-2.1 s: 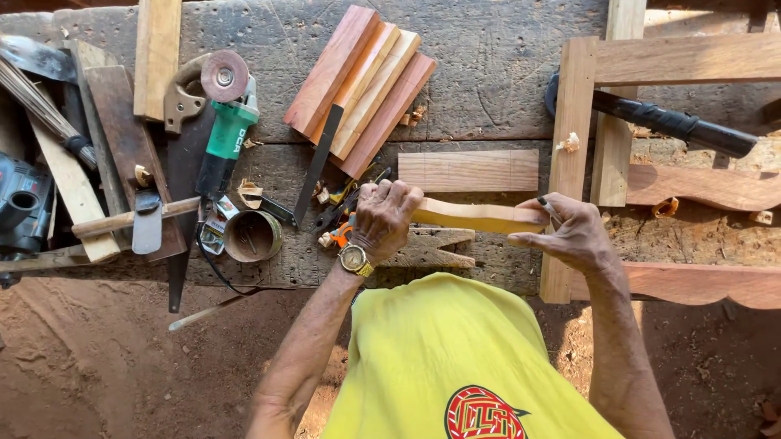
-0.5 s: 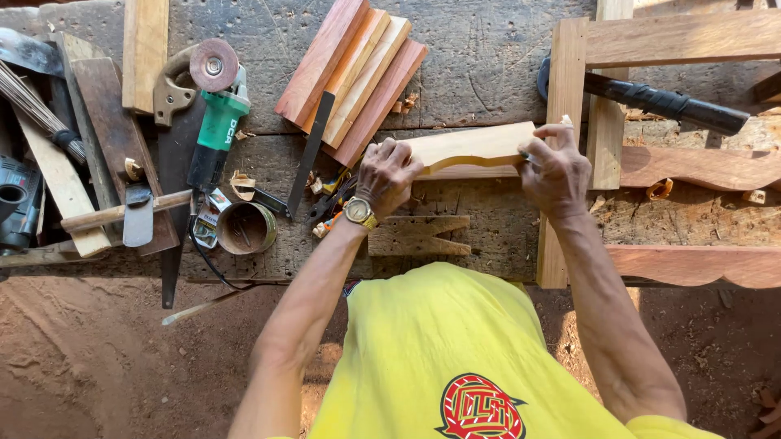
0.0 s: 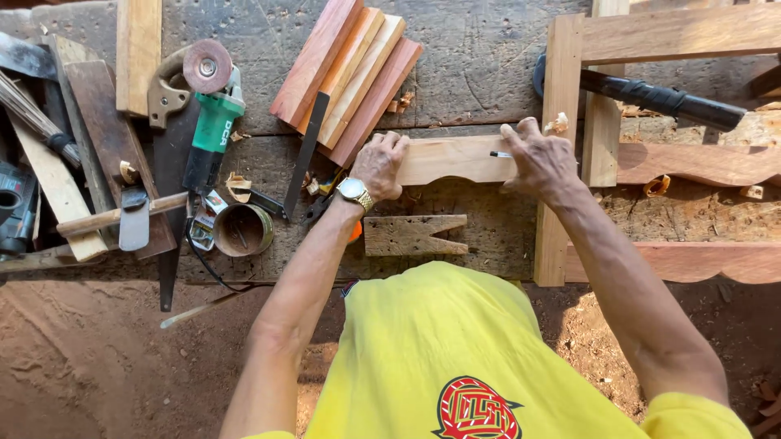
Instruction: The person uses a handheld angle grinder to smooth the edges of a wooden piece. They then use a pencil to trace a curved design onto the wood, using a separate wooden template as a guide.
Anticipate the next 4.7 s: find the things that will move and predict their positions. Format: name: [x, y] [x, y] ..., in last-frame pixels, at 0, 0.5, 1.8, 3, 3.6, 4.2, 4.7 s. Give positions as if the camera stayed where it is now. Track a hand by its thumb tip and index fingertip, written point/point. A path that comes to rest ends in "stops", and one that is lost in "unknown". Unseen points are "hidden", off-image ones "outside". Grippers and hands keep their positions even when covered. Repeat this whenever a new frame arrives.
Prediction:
pale wooden template with curved edge: [451, 159] [449, 153] [456, 158] [451, 159] [456, 160] [460, 146] [458, 144]
pen with black tip: [503, 155] [500, 145] [510, 145] [503, 148] [505, 151] [489, 194] [453, 185]
left hand: [390, 174]/[405, 137] [387, 171]/[407, 137] [394, 162]/[400, 145] [389, 177]/[398, 141] [426, 162]/[405, 146] [425, 156]/[408, 142] [424, 154]/[405, 141]
right hand: [506, 180]/[505, 126] [513, 169]/[508, 131] [516, 177]/[514, 139] [513, 175]/[512, 140] [514, 178]/[513, 140] [505, 181]/[484, 183] [453, 173]/[457, 172]

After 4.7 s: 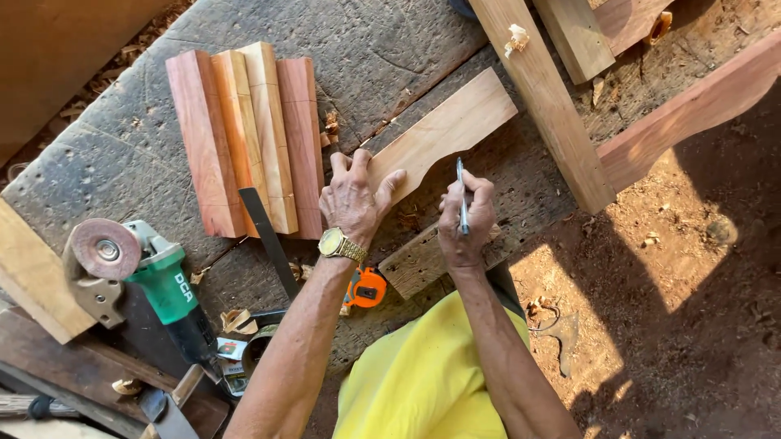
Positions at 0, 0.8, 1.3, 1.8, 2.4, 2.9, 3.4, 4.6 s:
pale wooden template with curved edge: [439, 134] [444, 131] [448, 129] [452, 127] [445, 138] [426, 227] [480, 191] [560, 196]
pen with black tip: [463, 198] [450, 219] [474, 187] [554, 209] [504, 252] [540, 231] hidden [597, 239]
left hand: [405, 172]/[371, 163] [409, 168]/[378, 157] [410, 170]/[379, 156] [411, 170]/[380, 155] [412, 195]/[383, 152] [428, 306]/[377, 268] [368, 255]/[321, 239] [312, 210]/[309, 213]
right hand: [455, 184]/[457, 175] [440, 201]/[434, 202] [458, 173]/[455, 170] [545, 189]/[544, 184] [489, 247]/[483, 240] [502, 227]/[519, 205] [480, 228]/[491, 200] [550, 221]/[572, 206]

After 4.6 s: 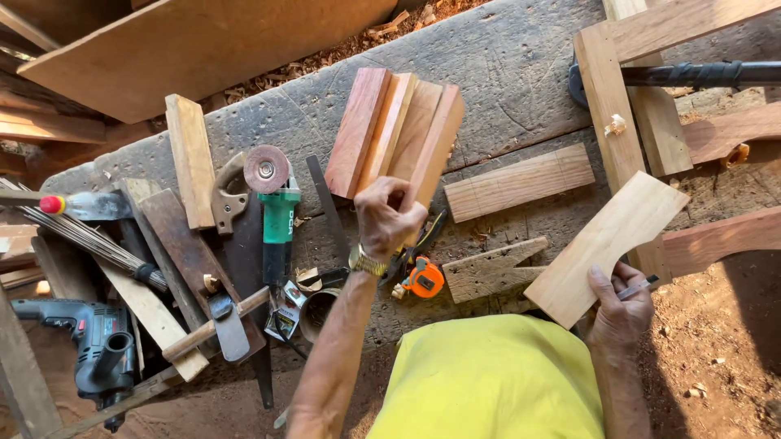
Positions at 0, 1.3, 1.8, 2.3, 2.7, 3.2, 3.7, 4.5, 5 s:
pale wooden template with curved edge: [607, 248] [606, 260] [608, 261] [603, 259] [619, 260] [651, 231] [655, 217] [572, 279] [634, 312]
pen with black tip: [635, 289] [636, 309] [641, 306] [634, 306] [652, 308] [698, 276] [698, 253] [599, 314] [644, 356]
reddish wooden plank: [433, 156] [502, 226] [507, 224] [511, 228] [502, 232] [496, 229] [498, 285] [483, 277] [503, 261]
orange tape measure: [425, 279] [425, 279] [425, 279] [425, 279] [425, 279] [425, 279] [425, 279] [400, 278] hidden
left hand: [413, 203]/[412, 202] [507, 231]/[488, 207] [493, 227]/[490, 209] [508, 233]/[499, 226] [503, 246]/[497, 235] [498, 256]/[483, 239] [512, 293]/[505, 304] [426, 318]/[429, 272] [396, 287]/[405, 262]
right hand: [594, 265]/[616, 260] [590, 285]/[616, 275] [595, 284]/[618, 274] [592, 284]/[615, 273] [611, 283]/[632, 278] [656, 270]/[662, 252] [662, 252]/[665, 234] [569, 301]/[585, 301] [611, 329]/[629, 331]

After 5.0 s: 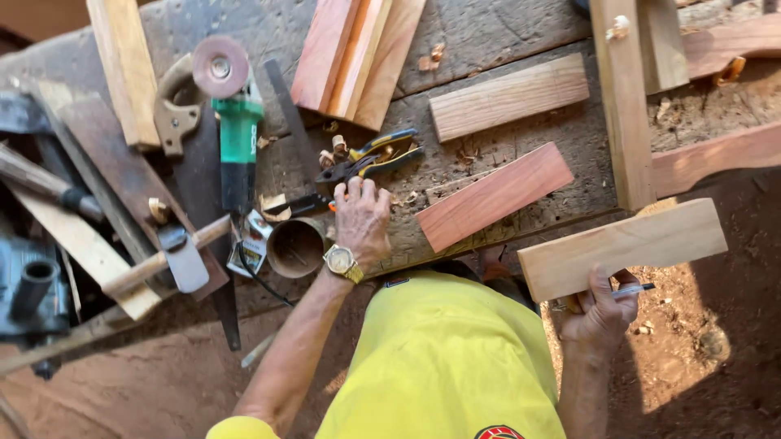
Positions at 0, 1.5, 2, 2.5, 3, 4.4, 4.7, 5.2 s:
pale wooden template with curved edge: [622, 248] [499, 199] stops
pen with black tip: [628, 290] [553, 177] [548, 175] [557, 177] [559, 165] [558, 166] [559, 166] [567, 169]
reddish wooden plank: [494, 196] [499, 222] stops
left hand: [377, 225]/[388, 197] [432, 231]/[440, 189] [430, 228]/[431, 196] [430, 235]/[432, 193] [434, 236]/[432, 192] [428, 233]/[428, 190] stops
right hand: [599, 265]/[614, 267] [564, 212]/[555, 168] [568, 214]/[545, 162] [573, 206]/[554, 163] [577, 214]/[562, 156] [568, 205]/[557, 158] [569, 204]/[555, 157] [570, 203]/[559, 163]

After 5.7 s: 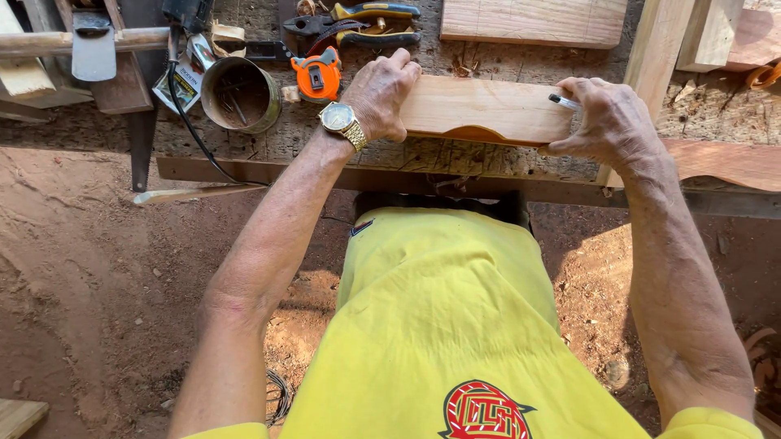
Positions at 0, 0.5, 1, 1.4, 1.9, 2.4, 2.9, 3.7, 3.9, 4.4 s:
pale wooden template with curved edge: [478, 109] [477, 108] [480, 108] [481, 107] [482, 110] [479, 112] [477, 112] [702, 159] [655, 150] [638, 182]
pen with black tip: [564, 101] [564, 99] [565, 99] [566, 99] [568, 102] [566, 104] [550, 93] [673, 228] [615, 228] [598, 255]
reddish wooden plank: [473, 133] [473, 133] [477, 133] [477, 132] [479, 136] [477, 136] [473, 137] [476, 120] [488, 125] [496, 122]
left hand: [397, 124]/[412, 76] [394, 121]/[406, 80] [398, 126]/[412, 78] [400, 126]/[412, 80] [400, 127]/[411, 83] [400, 120]/[410, 83] [399, 127]/[410, 82] [422, 144]/[432, 90] [428, 106]/[442, 94] [437, 113]/[453, 90]
right hand: [553, 147]/[560, 89] [556, 144]/[560, 83] [553, 150]/[561, 83] [552, 151]/[558, 85] [555, 148]/[560, 86] [556, 148]/[559, 91] [542, 159]/[550, 81] [618, 211]/[642, 202] [566, 219]/[592, 205] [545, 239]/[578, 228]

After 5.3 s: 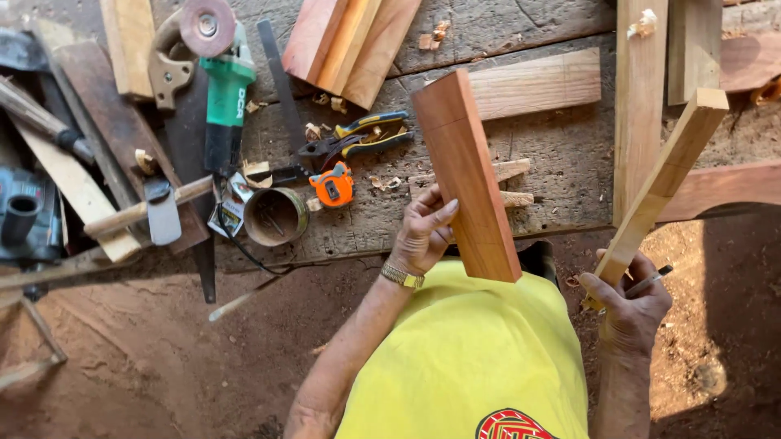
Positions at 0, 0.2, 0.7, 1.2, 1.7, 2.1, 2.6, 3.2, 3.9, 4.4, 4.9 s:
pale wooden template with curved edge: [657, 193] [651, 171] [512, 169] [437, 176] [446, 172] [448, 164] [449, 162] [444, 164] [433, 163] [434, 164] [441, 167]
pen with black tip: [647, 282] [660, 265] [596, 208] [501, 164] [508, 158] [512, 139] [514, 134] [512, 138] [499, 138] [500, 137] [515, 140]
reddish wooden plank: [465, 177] [466, 188] [445, 194] [441, 203] [446, 193] [450, 185] [450, 182] [444, 184] [433, 184] [435, 186] [443, 189]
left hand: [451, 209]/[453, 187] [452, 219]/[450, 198] [462, 212]/[446, 216] [457, 241]/[444, 212] [373, 181]/[383, 157] [386, 192]/[390, 146] [382, 192]/[388, 145] [379, 191]/[382, 151] [368, 192]/[373, 147] [375, 194]/[381, 145] [378, 193]/[380, 162]
right hand: [589, 283]/[615, 253] [598, 274]/[624, 235] [546, 240]/[579, 182] [505, 195]/[492, 146] [523, 196]/[510, 140] [519, 179]/[519, 129] [524, 176]/[519, 125] [521, 179]/[515, 126] [512, 171]/[503, 125] [512, 170]/[510, 123] [518, 174]/[512, 128]

